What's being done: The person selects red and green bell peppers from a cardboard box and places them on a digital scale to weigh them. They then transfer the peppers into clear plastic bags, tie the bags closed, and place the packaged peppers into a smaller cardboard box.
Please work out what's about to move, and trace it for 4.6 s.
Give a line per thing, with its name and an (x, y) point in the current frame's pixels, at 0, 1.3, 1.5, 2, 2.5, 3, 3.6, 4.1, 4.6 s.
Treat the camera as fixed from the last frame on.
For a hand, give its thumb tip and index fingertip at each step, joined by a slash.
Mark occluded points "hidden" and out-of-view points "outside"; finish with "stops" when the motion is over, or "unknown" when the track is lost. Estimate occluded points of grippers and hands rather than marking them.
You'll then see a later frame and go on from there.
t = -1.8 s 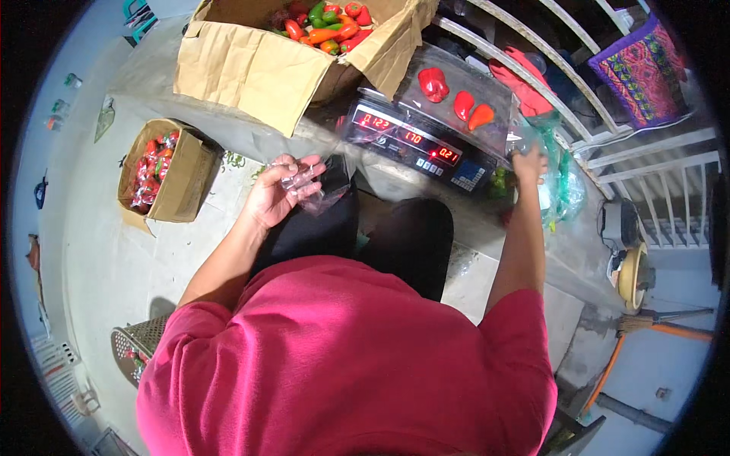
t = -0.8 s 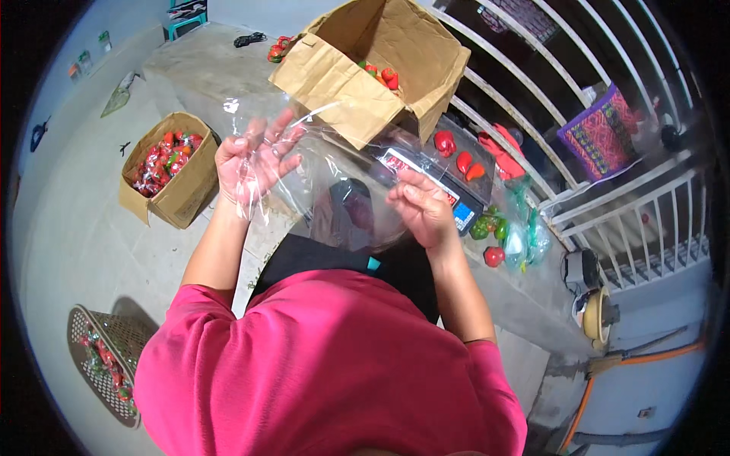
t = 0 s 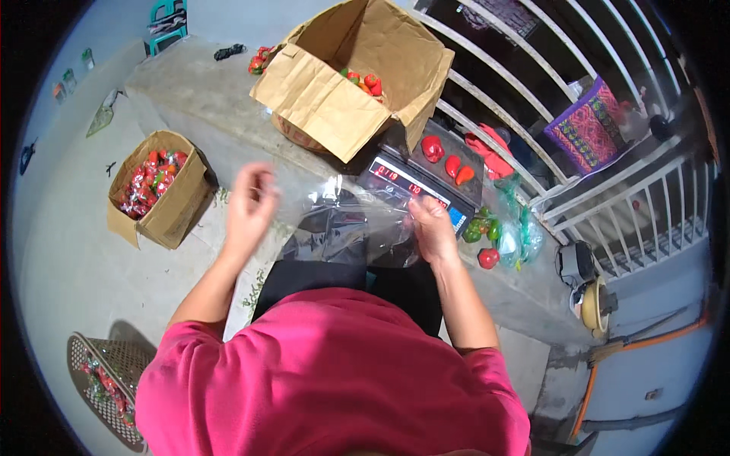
clear plastic bag: (348, 226) (382, 233) (378, 218) (376, 226) (373, 255) (374, 238) (356, 259) (393, 227) (394, 199)
large red bell pepper: (432, 148) (432, 148) (432, 148) (432, 148) (430, 144) (470, 145) (367, 224) (397, 186) (404, 202)
small red bell pepper: (453, 166) (453, 166) (453, 166) (453, 166) (455, 165) (458, 163) hidden hidden (380, 218)
small orange pepper: (464, 176) (464, 176) (464, 176) (464, 176) (457, 172) (449, 168) (378, 248) hidden hidden
left hand: (279, 189)/(274, 175) (373, 225)/(376, 226) (368, 222)/(371, 208) (355, 213)/(354, 212) (359, 246)/(367, 239) (362, 214)/(361, 219) (347, 206)/(354, 212) (386, 168)/(387, 175) (429, 157)/(427, 164)
right hand: (413, 200)/(412, 207) (394, 227)/(393, 217) (401, 218)/(401, 198) (434, 171)/(458, 155) (421, 152)/(443, 154) (465, 150)/(454, 147) (371, 239)/(360, 217) (397, 188)/(399, 182) (416, 201)/(403, 192)

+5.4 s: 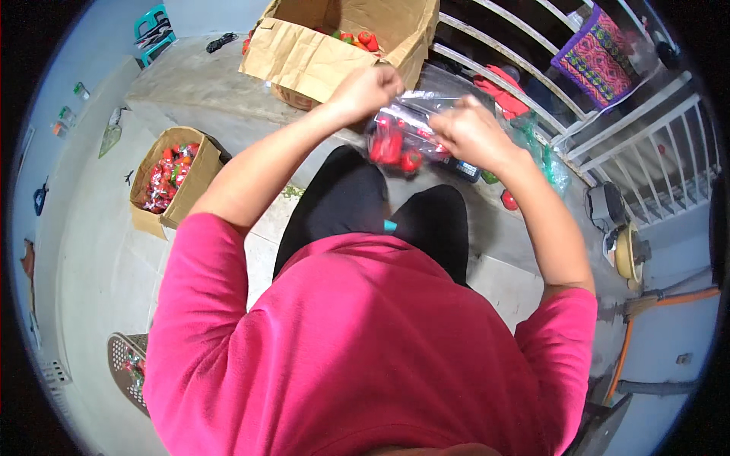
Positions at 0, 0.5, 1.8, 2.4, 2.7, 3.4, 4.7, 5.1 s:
clear plastic bag: (408, 128) (454, 154) (417, 173) (377, 178) (416, 172) (444, 140) (444, 157) (433, 162)
large red bell pepper: (386, 148) (422, 186) (397, 227) (406, 214) (392, 237) (422, 195) (398, 235) (397, 244)
small red bell pepper: (411, 161) (454, 210) (427, 238) (425, 242) (423, 244) (459, 185) (444, 245) (443, 259)
left hand: (397, 84)/(396, 86) (432, 87)/(432, 83) (380, 233)/(406, 206) (395, 252)/(428, 196) (392, 228)/(439, 210) (390, 205)/(390, 206) (426, 246)/(450, 239) (418, 275)/(447, 274)
right hand: (437, 137)/(443, 132) (483, 136)/(500, 125) (440, 122)/(454, 129) (434, 152)/(438, 135) (482, 116)/(483, 111) (501, 90)/(499, 93) (474, 52)/(474, 59) (432, 58)/(441, 60)

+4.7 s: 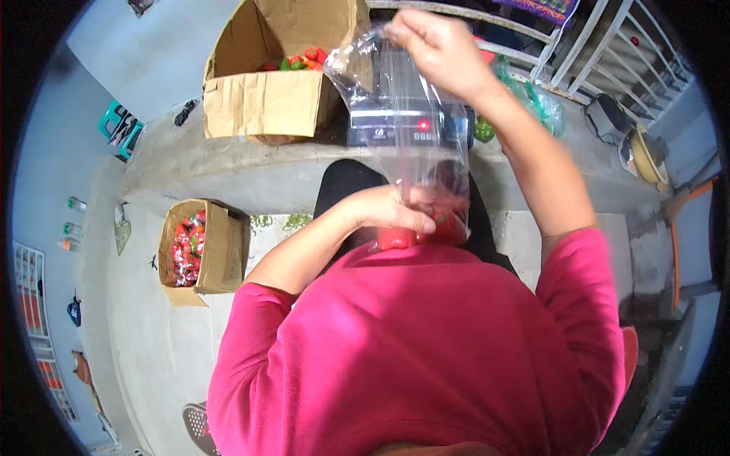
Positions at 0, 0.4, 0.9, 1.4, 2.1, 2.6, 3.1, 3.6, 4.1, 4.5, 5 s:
clear plastic bag: (411, 142) (400, 152) (353, 122) (347, 178) (342, 168) (347, 175) (360, 178) (341, 163) (348, 187) (373, 165) (394, 177)
large red bell pepper: (397, 235) (397, 245) (370, 181) (389, 183) (382, 188) (390, 158) (393, 204) (368, 199) (391, 168) (373, 226) (373, 230)
small red bell pepper: (446, 226) (448, 241) (390, 134) (412, 165) (400, 168) (398, 196) (395, 168) (362, 152) (385, 208) hidden hidden
small orange pepper: hidden hidden (402, 154) (407, 161) (415, 171) (412, 195) (413, 179) (384, 156) (400, 205) hidden hidden
left hand: (432, 232)/(455, 216) (434, 263)/(463, 251) (350, 107)/(358, 134) (388, 141)/(387, 147) (368, 147)/(371, 156) (366, 153)/(373, 160) (367, 163)/(380, 178) (341, 152)/(364, 158) (377, 169)/(377, 173) (399, 182)/(392, 191) (399, 199)/(395, 207)
right hand: (389, 30)/(395, 35) (351, 56)/(362, 53) (431, 169)/(450, 104) (422, 160)/(406, 185) (433, 178)/(386, 202) (418, 167)/(397, 203) (407, 201)/(398, 165) (411, 221)/(377, 206) (405, 181)/(391, 216) (394, 182)/(387, 176) (386, 243)/(369, 201)

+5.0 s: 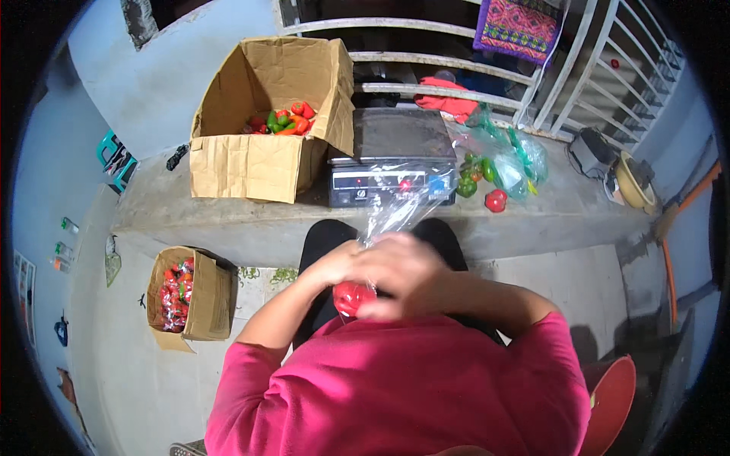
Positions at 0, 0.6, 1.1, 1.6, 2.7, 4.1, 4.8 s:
clear plastic bag: (374, 245) (331, 309) (340, 284) (410, 201) (433, 199) (374, 178) (370, 218)
large red bell pepper: (354, 298) (313, 325) (335, 304) (401, 213) (420, 201) (379, 189) (380, 203)
left hand: (380, 265)/(377, 271) (353, 296)/(332, 307) (354, 264)/(346, 272) (402, 310)/(416, 291) (411, 281)/(414, 267) (362, 179)/(364, 179) (356, 197)/(356, 202)
right hand: (364, 314)/(347, 274) (404, 300)/(409, 303) (360, 273)/(356, 254) (404, 151)/(418, 151) (430, 129)/(447, 132) (379, 244)/(383, 255) (407, 204)/(404, 218)

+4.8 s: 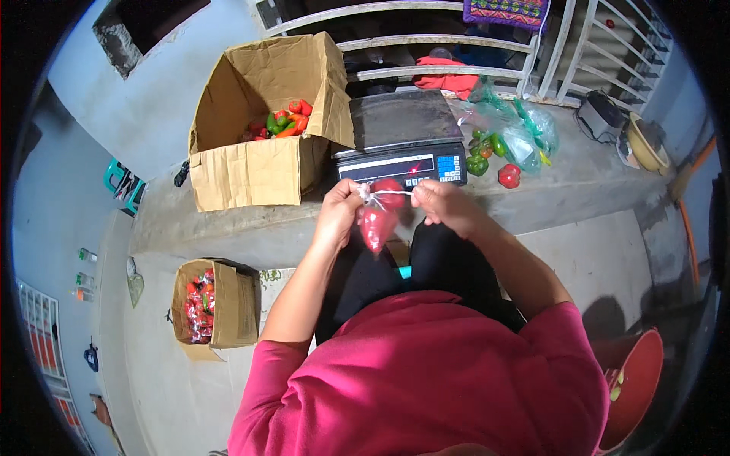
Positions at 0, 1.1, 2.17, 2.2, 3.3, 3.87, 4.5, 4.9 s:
clear plastic bag: (380, 211) (385, 233) (402, 164) (402, 161) (389, 242) (370, 257) (381, 266) (383, 270)
large red bell pepper: (388, 195) (371, 236) (414, 152) (415, 149) (369, 252) hidden hidden hidden
left hand: (363, 191)/(363, 196) (371, 203)/(367, 208) (370, 159)/(372, 159) (371, 156)/(374, 156) (379, 222)/(379, 219) (369, 229)/(372, 227) (363, 247)/(361, 249) (365, 251)/(361, 251)
right hand: (415, 192)/(414, 207) (405, 198)/(399, 210) (393, 191)/(391, 200) (392, 192)/(391, 198) (392, 215)/(397, 221) (377, 237)/(380, 232) (368, 251)/(372, 248) (367, 255)/(371, 251)

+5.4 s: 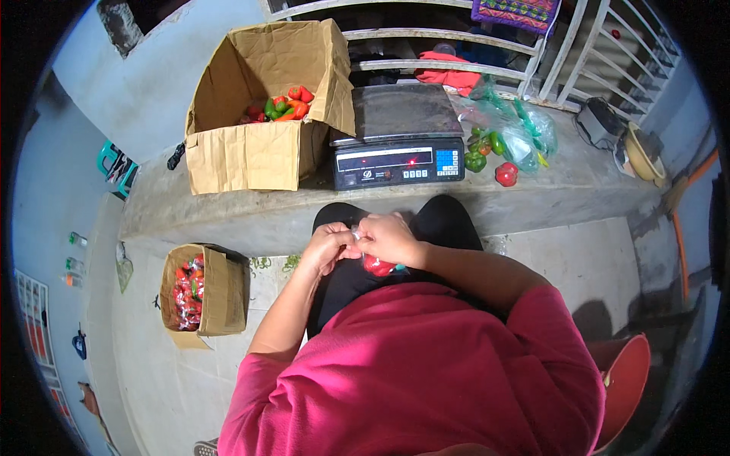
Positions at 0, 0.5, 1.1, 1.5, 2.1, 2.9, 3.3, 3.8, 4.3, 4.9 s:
clear plastic bag: (376, 261) (362, 243) (353, 243) (349, 246) (341, 236) (335, 212) (328, 247) (336, 251) (332, 257) (341, 261)
left hand: (354, 238)/(351, 237) (349, 225)/(348, 227) (344, 219)/(347, 227) (333, 222)/(339, 222) (329, 220)/(336, 224) (327, 221)/(334, 226) (320, 220)/(328, 222) (332, 232)/(331, 234) (330, 237)/(336, 230) (328, 238)/(332, 238)
right hand: (358, 242)/(364, 237) (352, 228)/(360, 223) (350, 225)/(355, 222) (346, 221)/(345, 217) (336, 220)/(342, 219) (340, 234)/(338, 227) (334, 229)/(334, 221) (337, 232)/(341, 224) (339, 238)/(336, 230) (337, 238)/(338, 231)

